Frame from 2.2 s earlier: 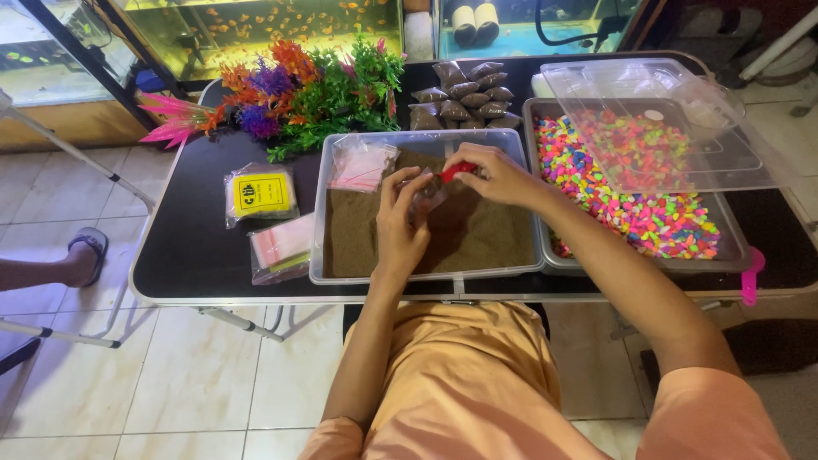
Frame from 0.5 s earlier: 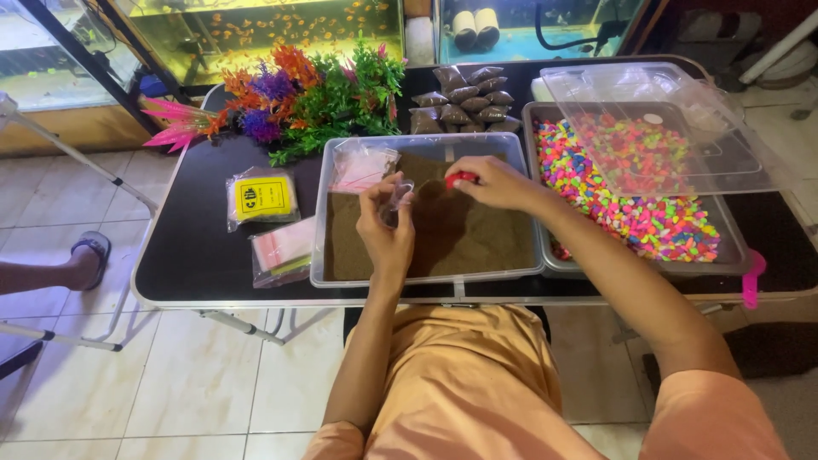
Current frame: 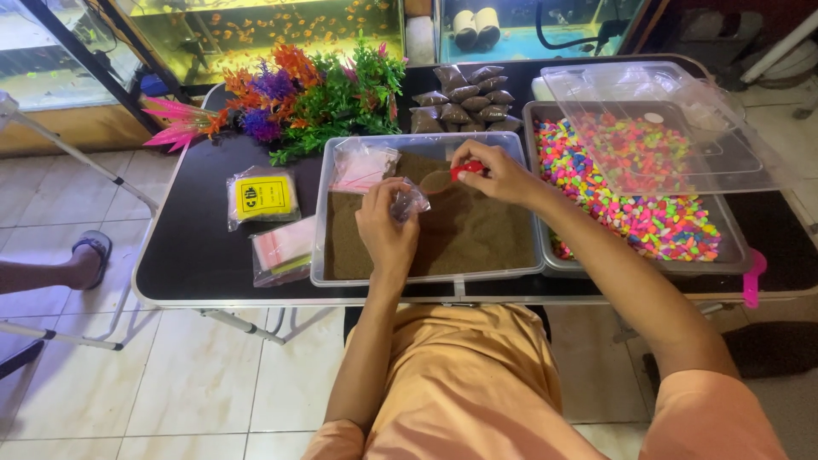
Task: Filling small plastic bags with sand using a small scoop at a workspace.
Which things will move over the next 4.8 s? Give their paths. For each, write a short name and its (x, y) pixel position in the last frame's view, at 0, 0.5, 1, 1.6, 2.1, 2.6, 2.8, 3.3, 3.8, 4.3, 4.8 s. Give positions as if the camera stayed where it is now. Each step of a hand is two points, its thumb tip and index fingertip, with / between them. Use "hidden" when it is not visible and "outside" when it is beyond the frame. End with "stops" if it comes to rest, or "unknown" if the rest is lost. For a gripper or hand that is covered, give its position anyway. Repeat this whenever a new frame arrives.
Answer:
red plastic scoop: (458, 172) (453, 181) (453, 182) (445, 194) (450, 180) (436, 185) (439, 177) (455, 182) (454, 187) (453, 164) (454, 176)
small clear plastic bag: (406, 202) (414, 207) (412, 205) (417, 206) (423, 206) (414, 202) (412, 199) (410, 195) (414, 200) stops
left hand: (417, 210)/(407, 194) (430, 219)/(414, 186) (441, 212)/(414, 178) (448, 224)/(420, 183) (452, 220)/(420, 170) (423, 202)/(420, 184) (420, 198)/(421, 184) (403, 194)/(409, 181) (413, 197)/(411, 199) (414, 201)/(407, 201) (414, 208)/(414, 207)
right hand: (456, 174)/(450, 165) (451, 189)/(447, 178) (449, 184)/(444, 176) (441, 200)/(433, 190) (447, 187)/(440, 174) (454, 176)/(446, 178) (460, 165)/(449, 169) (473, 187)/(468, 182) (458, 194)/(449, 191) (464, 167)/(452, 163) (459, 178)/(449, 175)

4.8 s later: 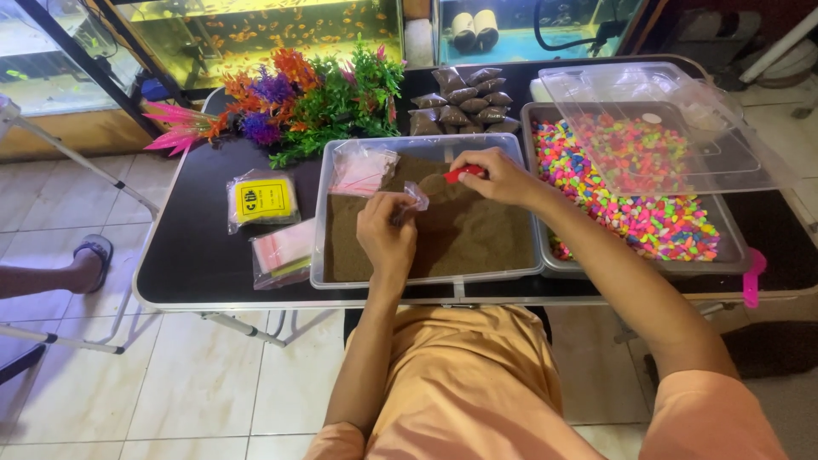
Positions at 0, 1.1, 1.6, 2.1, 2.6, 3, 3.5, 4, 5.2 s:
red plastic scoop: (454, 176) (469, 164) (476, 168) (456, 196) (459, 170) (456, 174) (453, 184) (425, 194) (458, 175)
small clear plastic bag: (410, 202) (420, 205) (415, 203) (407, 202) (407, 202) (408, 206) (417, 205) (416, 204) (387, 194)
left hand: (414, 208)/(414, 207) (420, 198)/(421, 202) (428, 203)/(409, 210) (402, 193)/(406, 191) (425, 201)/(405, 203) (426, 206)/(412, 199) (439, 210)/(418, 190) (433, 206)/(418, 186) (391, 191)/(389, 193)
right hand: (459, 179)/(449, 175) (484, 165)/(486, 158) (489, 168)/(492, 161) (456, 201)/(456, 202) (456, 181)/(454, 169) (454, 182)/(451, 176) (454, 193)/(456, 182) (448, 183)/(437, 181) (464, 183)/(469, 180)

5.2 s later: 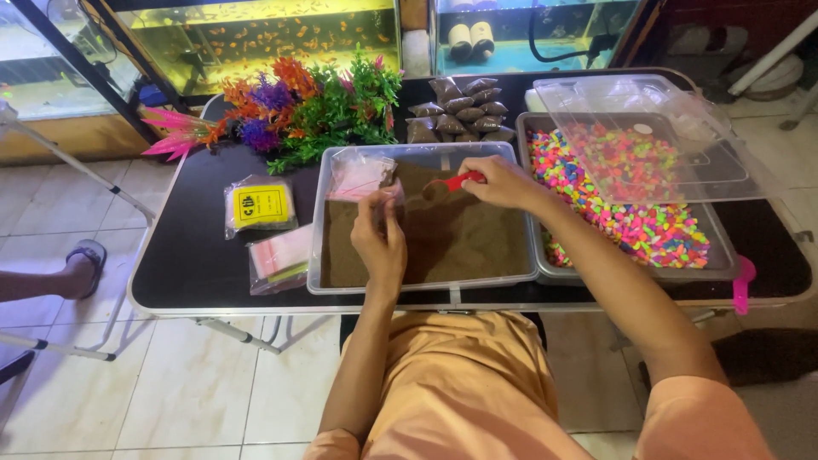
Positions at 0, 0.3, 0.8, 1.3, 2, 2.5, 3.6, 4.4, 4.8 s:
red plastic scoop: (455, 183) (454, 181) (450, 192) (438, 196) (439, 162) (448, 203) (444, 195) (440, 196) (423, 200)
small clear plastic bag: (386, 201) (401, 208) (409, 216) (415, 209) (405, 209) (395, 208) (405, 214) (410, 213) (412, 210)
left hand: (390, 198)/(388, 200) (409, 205)/(401, 204) (427, 216)/(411, 205) (433, 218)/(414, 194) (422, 209)/(408, 196) (411, 201)/(399, 194) (420, 212)/(406, 192) (436, 219)/(413, 186) (432, 216)/(409, 183)
right hand: (462, 190)/(466, 188) (460, 191)/(457, 182) (452, 198)/(450, 191) (440, 203)/(434, 190) (454, 169)/(447, 155) (445, 215)/(440, 207) (448, 198)/(446, 189) (444, 201)/(439, 192) (444, 194)/(435, 191)

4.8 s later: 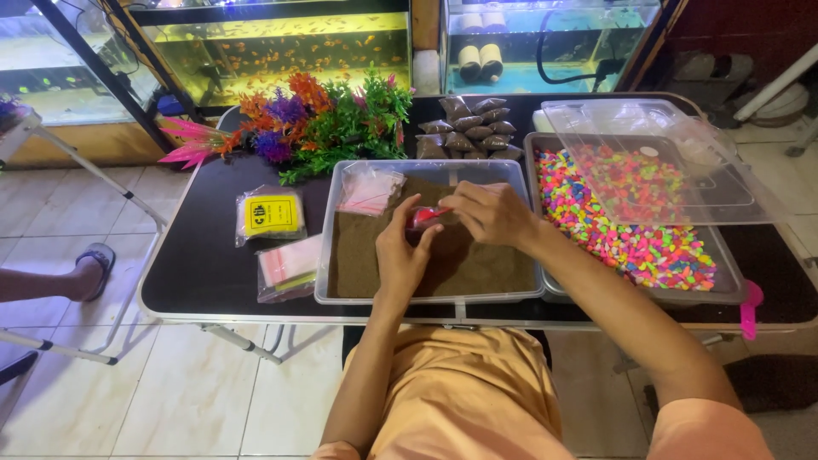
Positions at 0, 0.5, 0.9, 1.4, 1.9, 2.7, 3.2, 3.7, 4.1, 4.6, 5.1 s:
red plastic scoop: (432, 213) (466, 177) (462, 207) (455, 219) (456, 226) (456, 226) (478, 184) (477, 210) (455, 204) (489, 197) (478, 217)
small clear plastic bag: (421, 222) (415, 219) (407, 214) (411, 216) (408, 219) (408, 219) (396, 223) (391, 221) stops
left hand: (440, 229)/(418, 196) (430, 227)/(421, 213) (406, 213)/(414, 201) (435, 229)/(404, 193) (422, 228)/(405, 191) (420, 218)/(421, 214) (410, 219)/(402, 221) (394, 214)/(393, 214) (385, 214)/(392, 206) (383, 213)/(397, 207) (404, 216)/(398, 216)
right hand: (452, 208)/(444, 204) (470, 183)/(467, 170) (462, 201)/(457, 193) (457, 218)/(454, 228) (457, 225)/(459, 240) (457, 226)/(456, 238) (477, 187)/(479, 185) (471, 210)/(478, 220) (460, 202)/(447, 204) (489, 199)/(494, 198) (471, 217)/(474, 227)

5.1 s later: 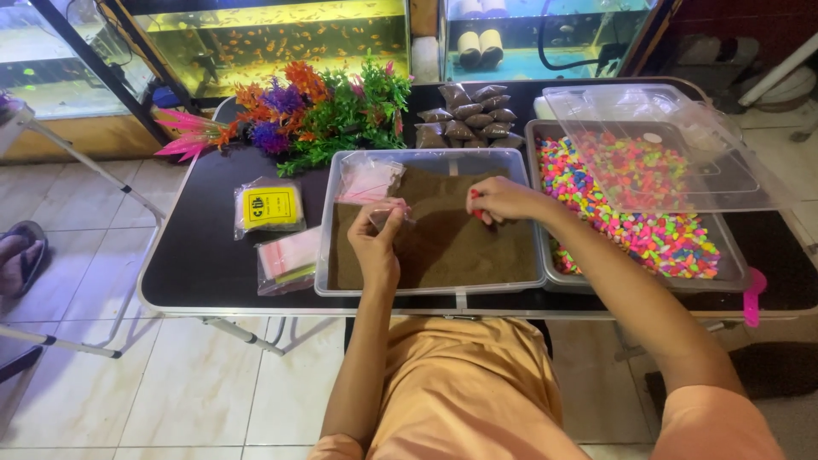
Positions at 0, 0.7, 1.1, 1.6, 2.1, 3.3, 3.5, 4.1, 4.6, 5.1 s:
red plastic scoop: (478, 207) (480, 176) (477, 197) (447, 192) (455, 192) (463, 170) (459, 177) (448, 195) (438, 209) (468, 180)
small clear plastic bag: (389, 217) (385, 213) (385, 213) (386, 213) (380, 212) (406, 213) (409, 213) (415, 219) (416, 220) (409, 215)
left hand: (403, 207)/(397, 207) (375, 198)/(381, 203) (367, 201)/(370, 199) (374, 201)/(379, 196) (395, 202)/(380, 202) (428, 213)/(410, 198) (436, 216)/(413, 195) (447, 227)/(421, 201) (447, 227)/(424, 199) (439, 218)/(412, 196)
right hand: (471, 208)/(474, 218) (476, 179)/(477, 175) (471, 198)/(472, 206) (461, 190)/(446, 190) (463, 187)/(450, 186) (479, 153)/(462, 156) (474, 159)/(458, 162) (457, 180)/(445, 185) (453, 208)/(437, 205) (472, 181)/(464, 180)

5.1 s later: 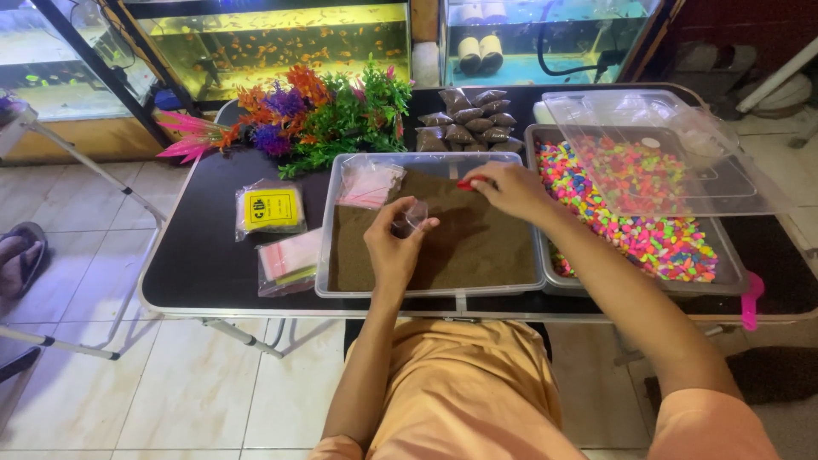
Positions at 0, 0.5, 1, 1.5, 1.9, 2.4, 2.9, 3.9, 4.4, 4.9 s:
red plastic scoop: (469, 184) (463, 208) (466, 192) (454, 199) (451, 210) (472, 169) (473, 207) (465, 197) (453, 205) (443, 215)
left hand: (441, 221)/(413, 199) (442, 222)/(415, 199) (446, 226)/(417, 200) (453, 234)/(426, 201) (457, 238)/(435, 207) (444, 224)/(423, 206) (441, 223)/(420, 211) (437, 222)/(417, 206) (454, 242)/(430, 204) (450, 232)/(426, 202)
right hand: (473, 185)/(465, 183) (462, 195)/(452, 206) (479, 165)/(463, 175) (465, 189)/(452, 188) (455, 214)/(444, 204) (483, 163)/(474, 147) (468, 207)/(465, 215) (472, 172)/(462, 182) (457, 196)/(445, 199) (456, 217)/(444, 210)

